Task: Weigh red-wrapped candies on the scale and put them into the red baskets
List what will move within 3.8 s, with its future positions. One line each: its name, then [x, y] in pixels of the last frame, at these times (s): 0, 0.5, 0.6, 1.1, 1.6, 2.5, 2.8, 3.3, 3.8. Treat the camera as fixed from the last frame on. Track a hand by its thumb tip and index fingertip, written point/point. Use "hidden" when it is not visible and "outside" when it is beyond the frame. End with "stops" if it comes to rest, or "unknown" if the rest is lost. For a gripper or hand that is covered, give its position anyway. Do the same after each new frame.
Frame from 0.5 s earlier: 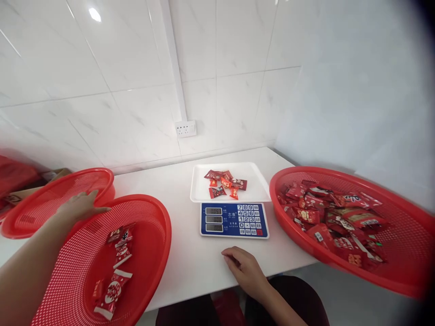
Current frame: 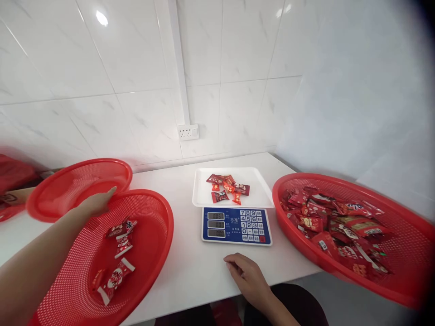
red basket with a few candies: [109, 258] [77, 262] [65, 261] [51, 252] stops
red plastic basket: [82, 188] [135, 179] [140, 179] [149, 185] [151, 194] stops
small dark red wrapped candy: [220, 197] [220, 197] [220, 197] [220, 197] [220, 197] [220, 197] [222, 194] [188, 170] [183, 197]
left hand: [109, 203]/[117, 190] [114, 201]/[130, 199] [106, 200]/[125, 201] [150, 199]/[153, 193] [191, 195]/[194, 185] [198, 178]/[195, 171] [224, 200]/[226, 188] [191, 173]/[187, 174] [244, 192]/[237, 179]

